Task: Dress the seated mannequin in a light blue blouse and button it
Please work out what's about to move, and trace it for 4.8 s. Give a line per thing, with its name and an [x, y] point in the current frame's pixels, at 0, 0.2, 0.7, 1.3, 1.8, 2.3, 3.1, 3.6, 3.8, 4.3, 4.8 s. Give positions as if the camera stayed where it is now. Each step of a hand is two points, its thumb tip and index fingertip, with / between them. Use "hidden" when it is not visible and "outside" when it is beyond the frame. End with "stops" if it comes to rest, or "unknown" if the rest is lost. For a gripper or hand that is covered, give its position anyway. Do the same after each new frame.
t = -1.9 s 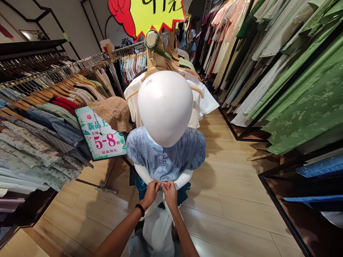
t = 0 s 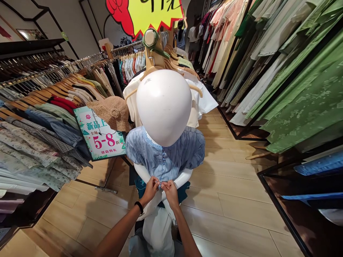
right hand: [162, 184]/[168, 185] [162, 184]/[168, 185] [162, 183]/[167, 185] [162, 181]/[167, 184] [160, 184]/[163, 181] [159, 184]/[158, 184] [162, 183]/[161, 185] stops

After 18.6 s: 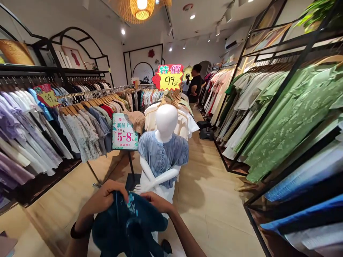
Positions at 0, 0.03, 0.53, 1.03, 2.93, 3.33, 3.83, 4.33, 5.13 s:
dark teal top: [128, 227] [127, 229] [117, 234] [143, 234] outside outside outside [124, 252] [156, 254]
left hand: [121, 194]/[126, 204] [116, 197]/[125, 202] [116, 186]/[122, 177] [122, 206]/[132, 214] outside [84, 249]/[92, 243] [80, 244]/[85, 234] [60, 254]/outside [125, 233]/[126, 223]

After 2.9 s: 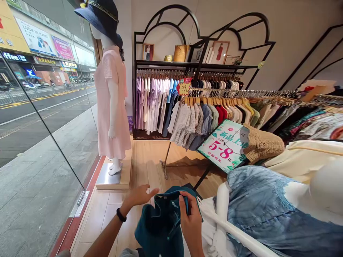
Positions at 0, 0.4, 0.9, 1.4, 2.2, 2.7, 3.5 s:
dark teal top: [163, 225] [169, 221] [158, 198] [180, 216] [207, 255] outside outside
left hand: [156, 193]/[154, 195] [160, 184]/[162, 187] [165, 179]/[167, 178] [156, 172]/[155, 175] [196, 208]/[194, 205] [219, 206]/[206, 203] [228, 191]/[216, 193]
right hand: [181, 196]/[181, 193] [179, 203]/[181, 198] [191, 186]/[185, 179] [207, 192]/[196, 188] outside outside outside

